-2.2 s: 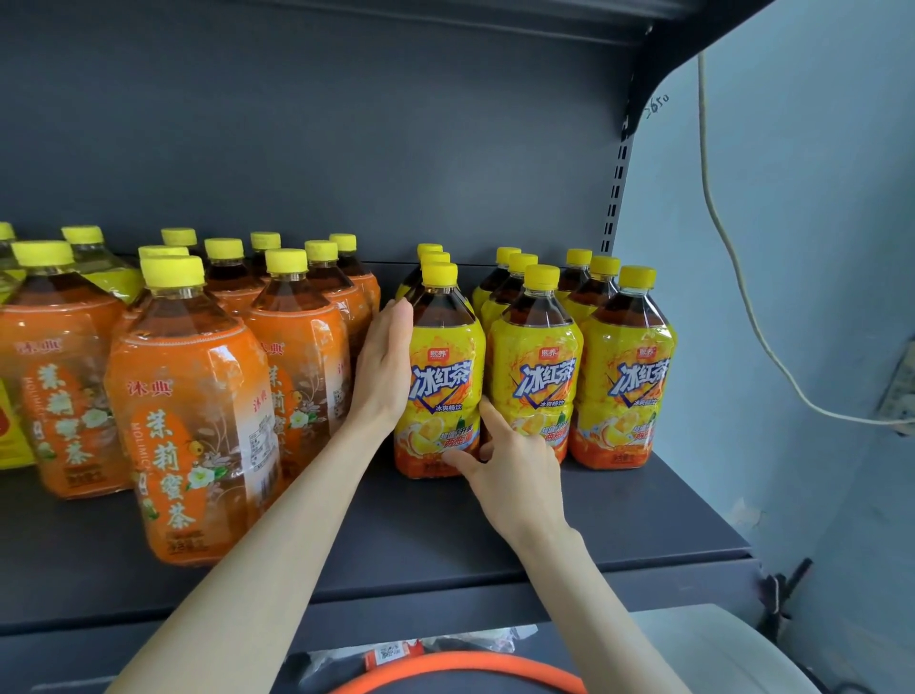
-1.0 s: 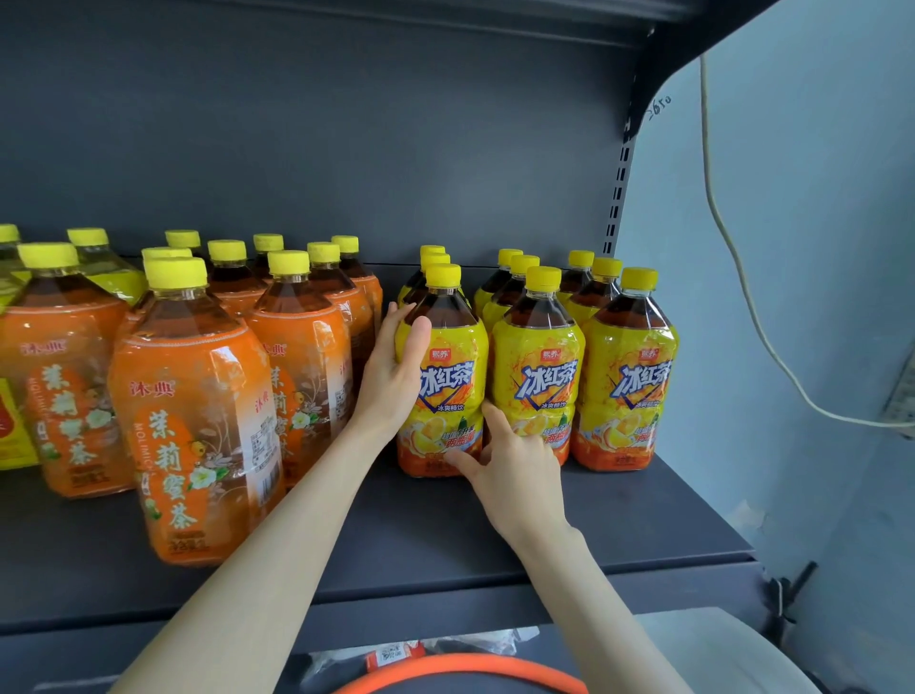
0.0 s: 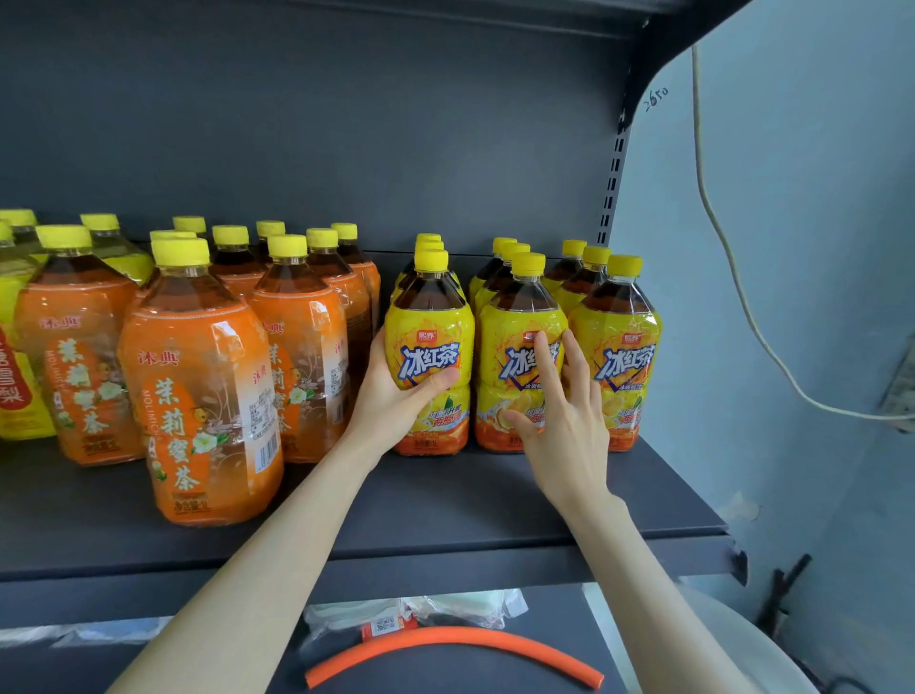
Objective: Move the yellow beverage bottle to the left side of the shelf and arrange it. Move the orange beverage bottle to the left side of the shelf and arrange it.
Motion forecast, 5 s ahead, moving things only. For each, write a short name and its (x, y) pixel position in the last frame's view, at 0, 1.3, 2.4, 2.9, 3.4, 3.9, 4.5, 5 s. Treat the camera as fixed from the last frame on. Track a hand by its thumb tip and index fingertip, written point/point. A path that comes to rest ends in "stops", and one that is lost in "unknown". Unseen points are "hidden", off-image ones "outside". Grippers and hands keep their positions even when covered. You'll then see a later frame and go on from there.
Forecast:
orange jasmine honey tea bottle: (200, 398) (218, 396) (249, 393) (250, 392) (246, 395) (84, 402) (105, 366) (134, 358)
orange jasmine honey tea bottle: (80, 358) (80, 358) (138, 341) (171, 330) (167, 330) (174, 271) stops
left hand: (454, 370)/(408, 322) (145, 409)/(129, 376) (124, 345)/(90, 322) (153, 336)/(131, 318) (122, 339)/(124, 329) (12, 367)/(10, 324) (67, 351)/(58, 311) (107, 341)/(92, 305)
right hand: (508, 412)/(537, 333) (208, 403)/(250, 363) (143, 417)/(274, 367) (152, 413)/(274, 369) (149, 417)/(270, 368) outside/(116, 367) (176, 388)/(212, 296) (197, 384)/(234, 296)

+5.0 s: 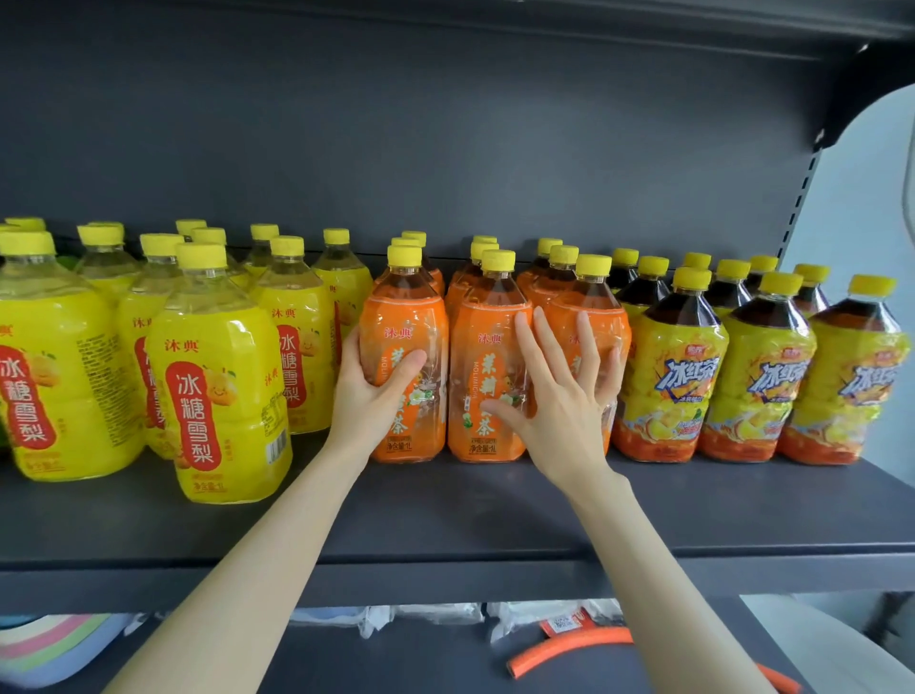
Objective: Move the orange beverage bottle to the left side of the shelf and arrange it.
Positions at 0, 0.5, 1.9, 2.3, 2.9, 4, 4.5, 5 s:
left hand: (423, 349)/(372, 315) (459, 377)/(353, 314) (530, 229)/(464, 233) (519, 236)/(485, 226) (523, 237)/(483, 227) (505, 417)/(504, 327) (439, 396)/(351, 324) (441, 378)/(383, 343)
right hand: (483, 390)/(529, 310) (512, 396)/(619, 321) (561, 257)/(602, 231) (559, 246)/(568, 233) (568, 252)/(588, 233) (563, 416)/(620, 325) (487, 420)/(518, 321) (486, 421)/(523, 323)

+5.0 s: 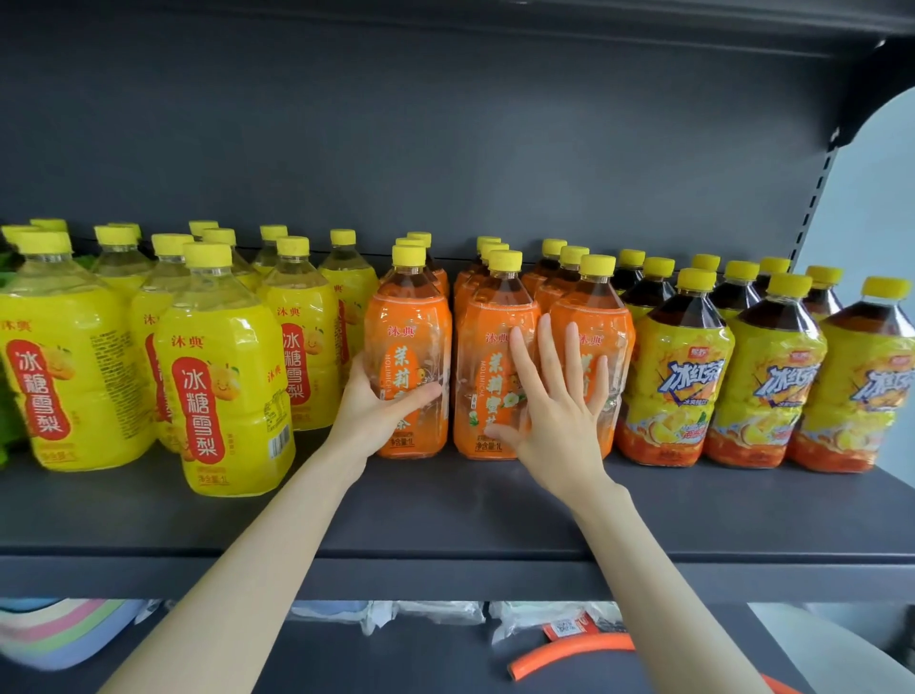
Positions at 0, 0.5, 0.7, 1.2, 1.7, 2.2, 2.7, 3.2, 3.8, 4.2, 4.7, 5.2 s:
yellow pear drink bottle: (226, 382) (226, 382) (226, 382) (226, 382) (226, 382) (206, 385) (136, 383) (139, 383) (257, 377) (296, 363) stops
yellow pear drink bottle: (303, 341) (303, 341) (303, 341) (303, 341) (303, 341) (303, 341) (287, 339) (313, 340) (273, 287) stops
left hand: (441, 377)/(386, 342) (438, 376)/(382, 341) (437, 376)/(379, 341) (407, 403)/(363, 364) (192, 411)/(165, 386) (141, 370)/(182, 347) (69, 372)/(120, 349) (69, 374)/(118, 352) (208, 373)/(219, 332) (233, 334)/(270, 338) (237, 328)/(271, 331) (244, 331)/(276, 335)
right hand: (486, 421)/(523, 323) (484, 421)/(523, 323) (486, 423)/(523, 324) (493, 401)/(504, 359) (265, 398)/(289, 374) (189, 403)/(248, 365) (270, 355)/(338, 321) (297, 361)/(356, 332) (270, 408)/(307, 371) (281, 421)/(336, 361) (265, 404)/(327, 349) (270, 401)/(327, 356)

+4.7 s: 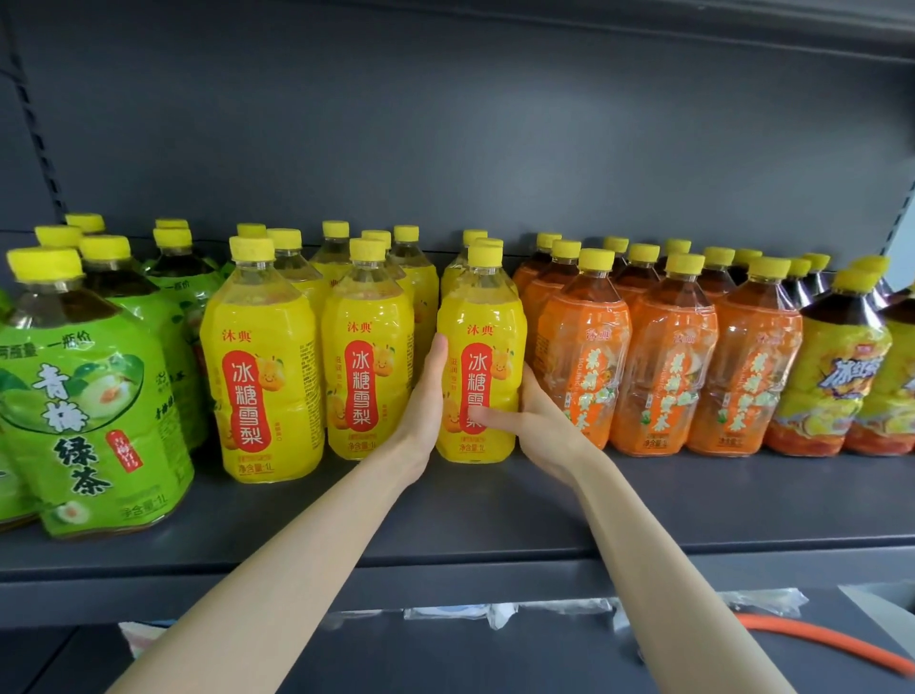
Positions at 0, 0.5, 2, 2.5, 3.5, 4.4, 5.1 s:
yellow pear drink bottle: (479, 363) (481, 361) (483, 360) (482, 361) (477, 363) (525, 396) (582, 405)
yellow pear drink bottle: (498, 295) (498, 295) (498, 295) (498, 295) (498, 295) (498, 295) (477, 338)
left hand: (449, 336)/(459, 336) (452, 338)/(463, 340) (461, 335)/(468, 334) (467, 347)/(449, 333) (456, 336)/(463, 331) (449, 365)/(449, 350) (485, 350)/(444, 337)
right hand: (464, 410)/(488, 353) (469, 406)/(488, 359) (487, 416)/(513, 368) (488, 404)/(508, 366) (520, 329)/(483, 329) (535, 399)/(541, 381) (600, 408)/(600, 395)

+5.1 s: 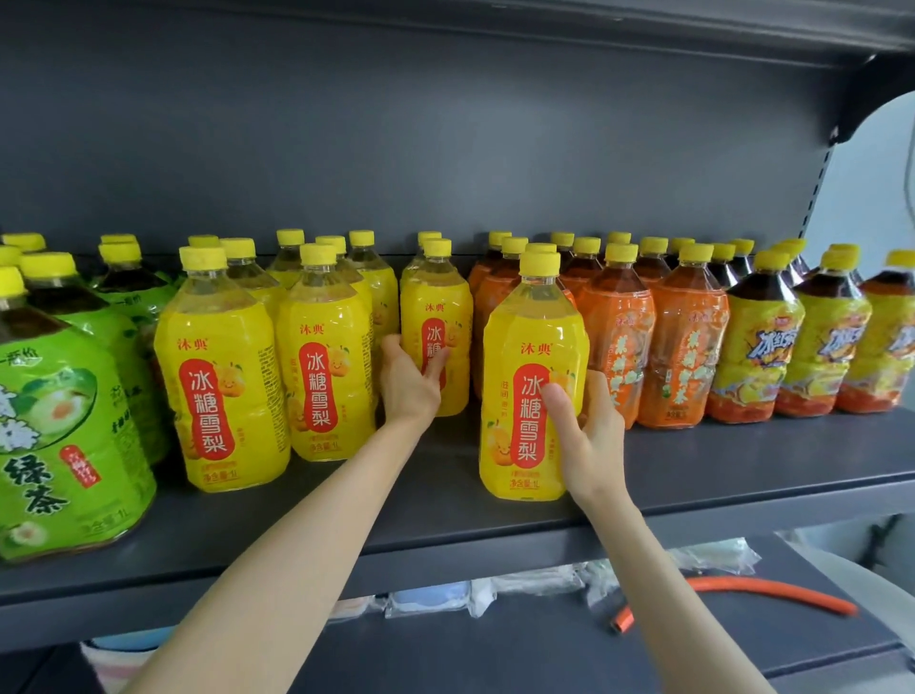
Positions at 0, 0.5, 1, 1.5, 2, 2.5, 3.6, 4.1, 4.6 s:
yellow pear drink bottle: (533, 386) (531, 387) (444, 365) (446, 356) (453, 354) stops
yellow pear drink bottle: (436, 333) (439, 333) (421, 287) stops
yellow pear drink bottle: (222, 379) (222, 379) (222, 379) (222, 379) (222, 379) (222, 379) (237, 373) (245, 368) (262, 366)
yellow pear drink bottle: (325, 362) (325, 362) (325, 362) (325, 362) (325, 362) (325, 362) (334, 359) (336, 358) (346, 358)
left hand: (445, 345)/(405, 335) (432, 334)/(398, 330) (398, 320)/(404, 316) (410, 340)/(410, 335) (414, 341)/(416, 334) (408, 358)/(411, 350) (251, 358)/(216, 337) (253, 353)/(239, 342) (271, 348)/(259, 338)
right hand: (547, 387)/(550, 377) (548, 384)/(545, 380) (453, 374)/(472, 341) (453, 383)/(471, 357) (459, 379)/(490, 351) (466, 376)/(484, 365) (316, 343)/(351, 320) (322, 341)/(349, 323) (331, 337)/(361, 317)

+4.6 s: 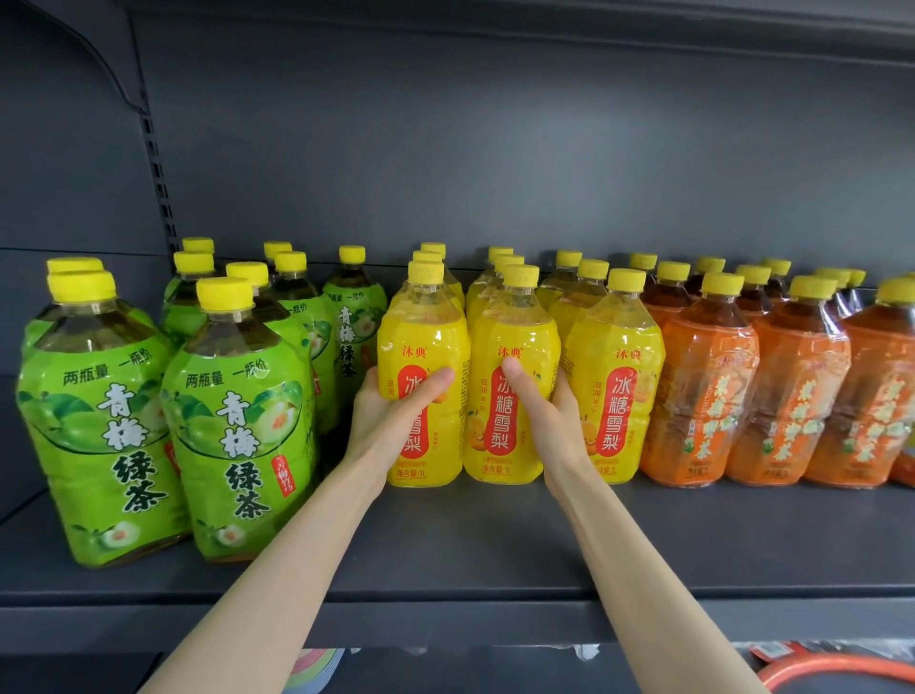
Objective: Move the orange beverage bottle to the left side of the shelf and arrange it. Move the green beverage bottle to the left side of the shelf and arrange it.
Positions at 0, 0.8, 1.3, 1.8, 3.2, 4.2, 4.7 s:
left hand: (449, 370)/(412, 353) (445, 376)/(406, 349) (451, 375)/(411, 347) (446, 372)/(408, 347) (535, 443)/(498, 359) (535, 440)/(531, 367) (281, 483)/(256, 452)
right hand: (505, 362)/(521, 340) (516, 408)/(562, 344) (512, 415)/(564, 348) (509, 416)/(565, 347) (603, 425)/(637, 348) (606, 426)/(619, 363) (447, 448)/(443, 437)

